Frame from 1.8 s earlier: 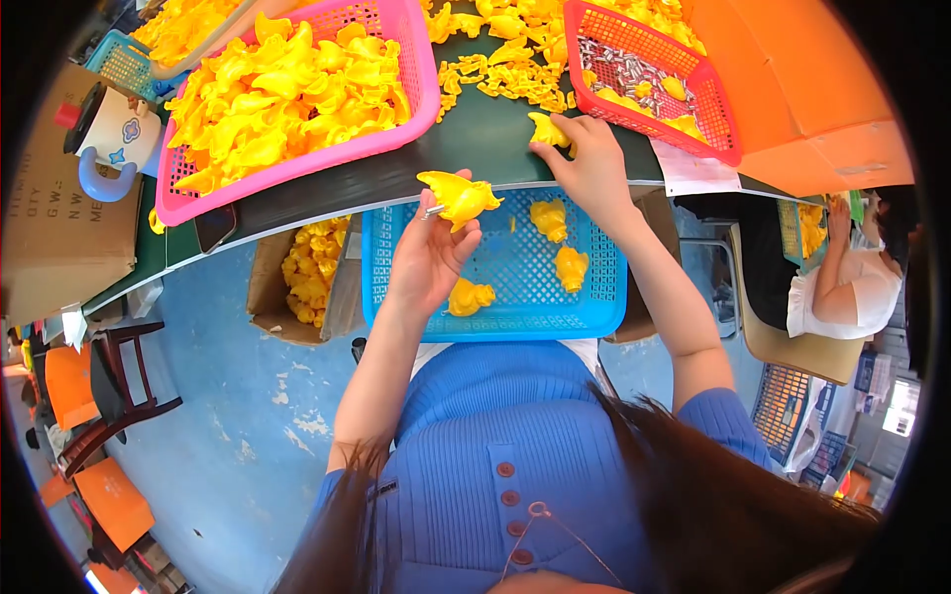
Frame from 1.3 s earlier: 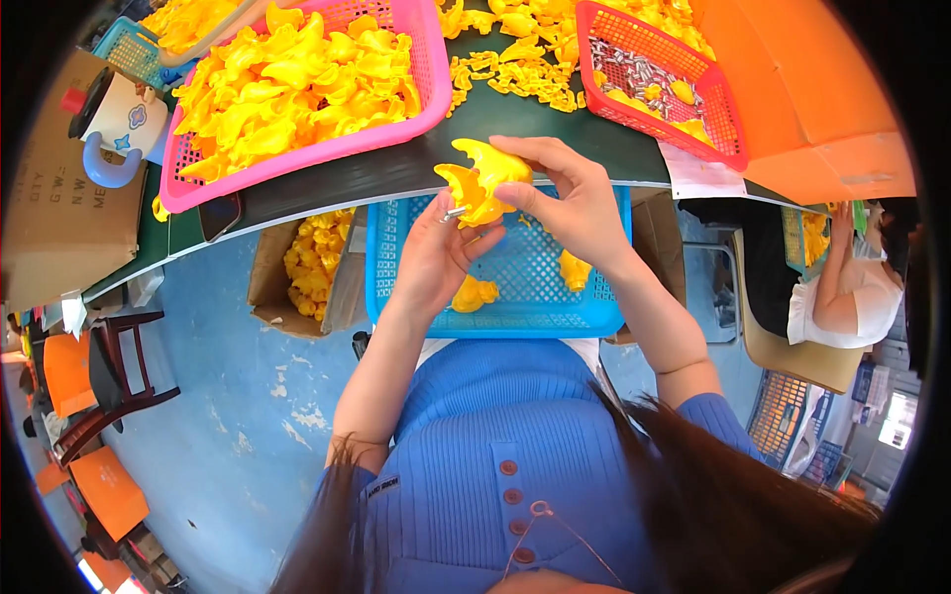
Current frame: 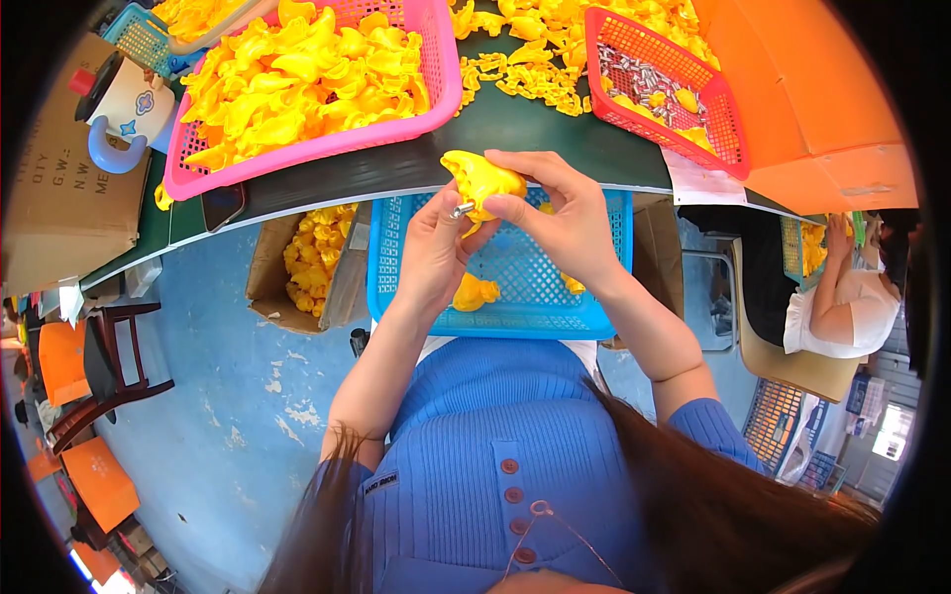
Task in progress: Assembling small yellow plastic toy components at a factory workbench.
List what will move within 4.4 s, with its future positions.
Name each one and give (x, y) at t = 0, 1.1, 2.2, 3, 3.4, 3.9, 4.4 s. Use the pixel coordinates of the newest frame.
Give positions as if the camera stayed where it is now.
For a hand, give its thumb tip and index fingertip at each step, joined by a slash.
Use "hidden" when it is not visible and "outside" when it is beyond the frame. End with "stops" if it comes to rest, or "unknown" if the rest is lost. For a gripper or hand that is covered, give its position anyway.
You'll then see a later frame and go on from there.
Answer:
yellow toy shell half with metal pin: (473, 196) hidden (473, 198) (477, 229) (480, 232) (484, 205) (504, 191)
yellow toy cover half: (487, 177) (485, 178) (482, 184) (484, 219) (487, 224) (493, 201) (510, 183)
right hand: (493, 207)/(491, 158) (492, 208)/(490, 160) (490, 219)/(485, 168) (482, 269)/(486, 189) (486, 273)/(499, 195) (507, 252)/(522, 181) (503, 226)/(528, 158)

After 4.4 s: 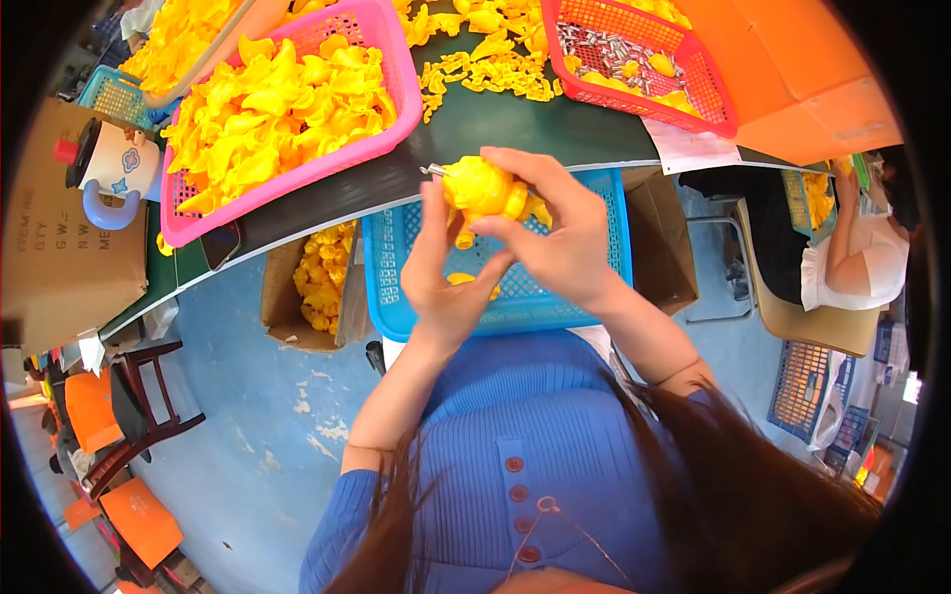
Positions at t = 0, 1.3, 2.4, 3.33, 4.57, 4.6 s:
yellow toy shell half with metal pin: (478, 190) (487, 240) (530, 282) stops
yellow toy cover half: (483, 181) (492, 232) (533, 279) stops
left hand: (503, 243)/(441, 184) (488, 271)/(458, 204) (479, 261)/(474, 234) (413, 202)/(455, 175) stops
right hand: (481, 226)/(492, 154) (493, 269)/(478, 205) (432, 20)/(421, 14) (493, 114)/(494, 107) (469, 158)/(467, 152) (467, 165)/(466, 158)

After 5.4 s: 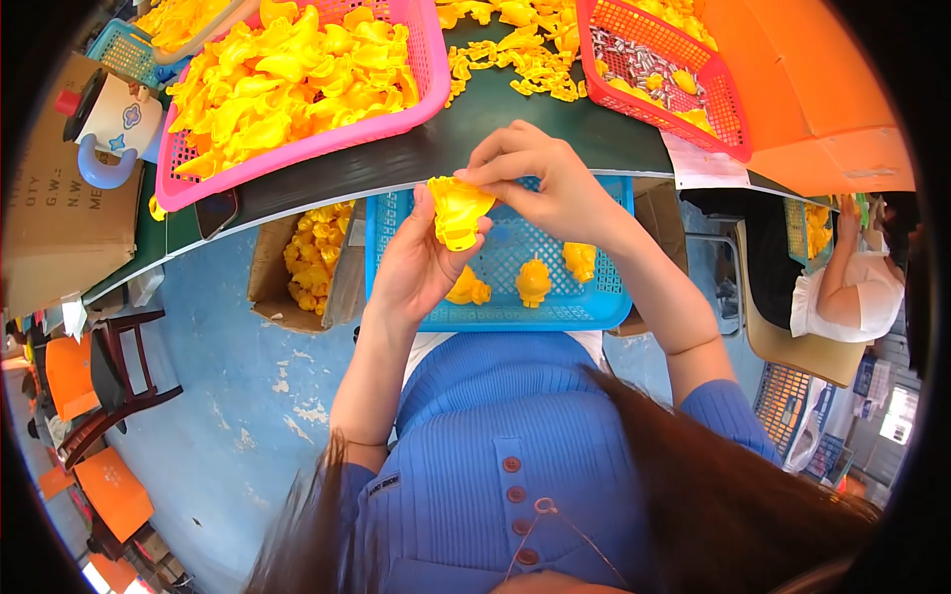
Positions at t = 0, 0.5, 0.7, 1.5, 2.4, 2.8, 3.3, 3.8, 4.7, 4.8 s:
yellow hollow toy shell half: (458, 212) (470, 210) (490, 179) (488, 198) (487, 203) (488, 208) (463, 208) (475, 211) (499, 208) (492, 212)
silver metal pin: hidden hidden hidden hidden (515, 169) (524, 179) (502, 181) (516, 189) (546, 198) hidden
small curved yellow insert: (684, 82) (684, 82) (684, 82) (684, 82) (684, 82) (684, 82) (676, 78) (671, 76) (514, 152) (495, 165)
left hand: (410, 190)/(460, 183) (425, 184)/(478, 187) (460, 175)/(473, 139) (480, 220)/(479, 159) (458, 223)/(482, 166) (463, 220)/(494, 176) (438, 216)/(462, 178) (458, 216)/(475, 180) (472, 212)/(495, 184) (464, 212)/(490, 189)
right hand: (492, 187)/(466, 178) (503, 215)/(480, 184) (527, 197)/(516, 159) (631, 43)/(627, 40) (529, 178)/(524, 171) (539, 196)/(538, 181) (674, 87)/(678, 82) (669, 81)/(678, 70) (537, 147)/(526, 125) (517, 161)/(507, 143)

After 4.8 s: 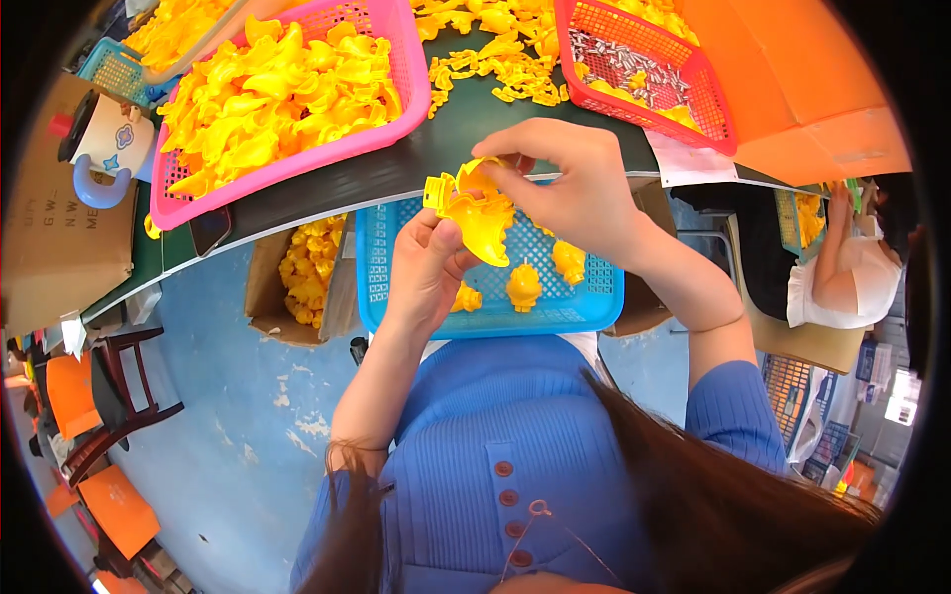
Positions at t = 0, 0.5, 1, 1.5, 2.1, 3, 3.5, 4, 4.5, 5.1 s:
yellow hollow toy shell half: (475, 220) (470, 220) (472, 222) (472, 198) (425, 199) (408, 208) (398, 209) (440, 212) (429, 223) (431, 222)
silver metal pin: hidden hidden hidden hidden (466, 218) (444, 233) (434, 237) (476, 247) (449, 265) (442, 255)
small curved yellow insert: (475, 174) (462, 191) (464, 197) (476, 185) hidden hidden hidden hidden hidden hidden
yellow toy cover half: hidden hidden hidden hidden hidden (297, 79) (506, 146) (496, 146) (442, 188) (438, 204)
left hand: (447, 222)/(474, 198) (440, 220)/(469, 197) (444, 221)/(471, 200) (474, 227)/(465, 175) (457, 220)/(397, 163) (437, 236)/(379, 175) (424, 237)/(376, 176) (470, 244)/(421, 170) (437, 254)/(429, 189) (424, 234)/(435, 193)
right hand: (496, 169)/(485, 151) (485, 177)/(473, 164) (489, 185)/(476, 173) (494, 174)/(495, 163) (454, 179)/(463, 165) (277, 71)/(278, 53) (468, 123)/(472, 121) (491, 170)/(499, 132) (478, 232)/(440, 163) (470, 245)/(437, 181)

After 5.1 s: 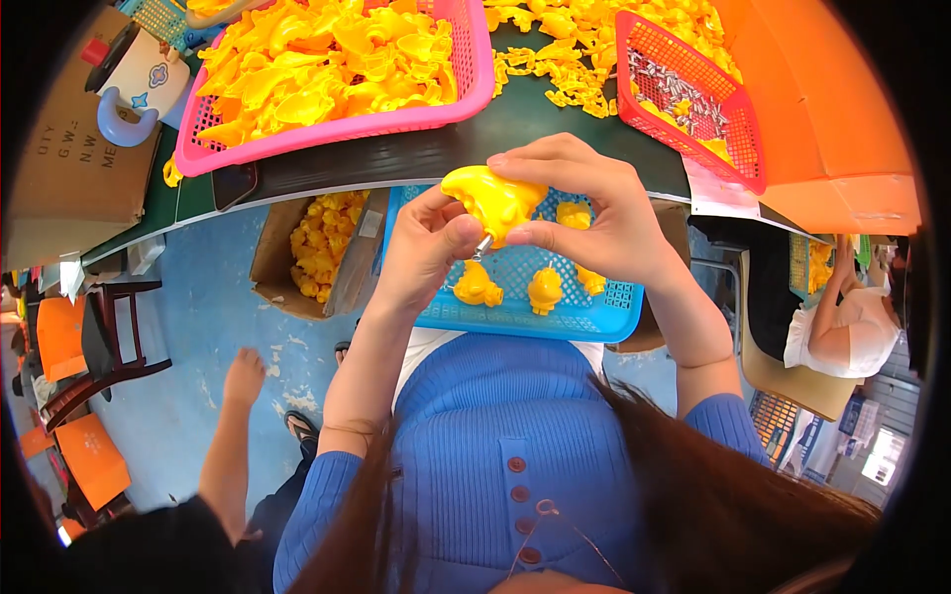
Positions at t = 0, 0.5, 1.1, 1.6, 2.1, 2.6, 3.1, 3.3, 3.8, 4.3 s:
yellow hollow toy shell half: (478, 211) (481, 210) (482, 208) (482, 209) (489, 208) (497, 207) (498, 203) (498, 204) (494, 210) (513, 211)
silver metal pin: (484, 245) (487, 244) (486, 242) (487, 241) (484, 238) (489, 238) (490, 235) (491, 235) (492, 242) (536, 208)
left hand: (474, 221)/(483, 183) (472, 223)/(488, 185) (472, 220)/(490, 187) (471, 219)/(492, 190) (471, 209)/(495, 192) (475, 210)/(502, 189) (477, 207)/(501, 188) (478, 208)/(503, 191) (479, 212)/(503, 201) (498, 220)/(492, 181)
right hand: (520, 240)/(501, 170) (527, 240)/(508, 173) (526, 237)/(508, 171) (524, 241)/(509, 177) (526, 240)/(511, 175) (531, 236)/(512, 174) (531, 231)/(515, 166) (533, 232)/(514, 171) (523, 234)/(501, 178) (519, 248)/(519, 177)

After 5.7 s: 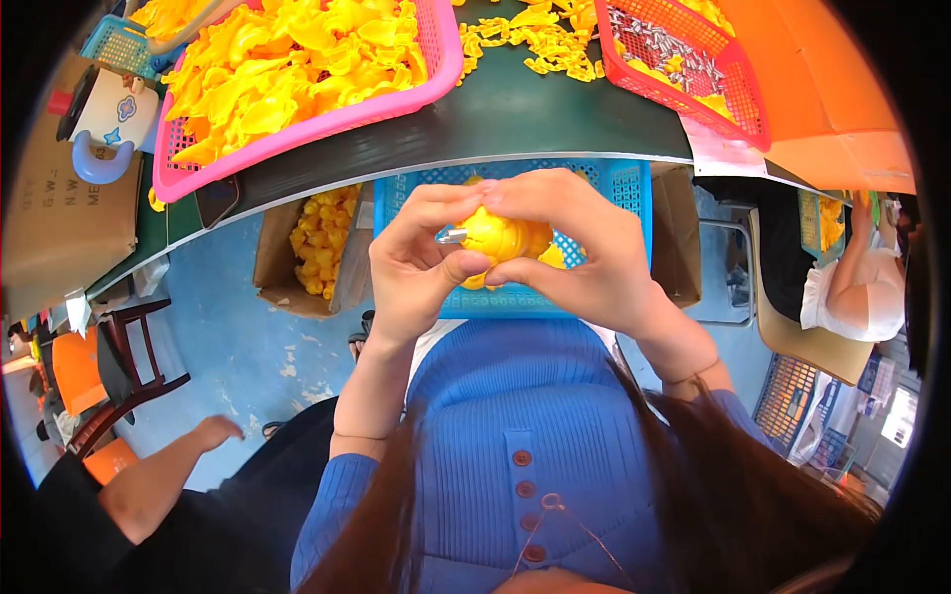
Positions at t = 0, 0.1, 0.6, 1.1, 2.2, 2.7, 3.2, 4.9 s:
silver metal pin: (452, 236) (453, 242) (441, 228) (436, 218) hidden hidden hidden hidden
left hand: (489, 264)/(478, 205) (490, 269)/(478, 212) (470, 257)/(470, 204) (482, 269)/(475, 193) (495, 267)/(479, 237) (457, 233)/(450, 209) (506, 228)/(512, 204) (497, 208)/(452, 165)
right hand: (498, 275)/(495, 209) (502, 282)/(500, 216) (509, 275)/(502, 206) (514, 276)/(512, 199) (549, 151)/(546, 123) outside outside (522, 166)/(516, 143)

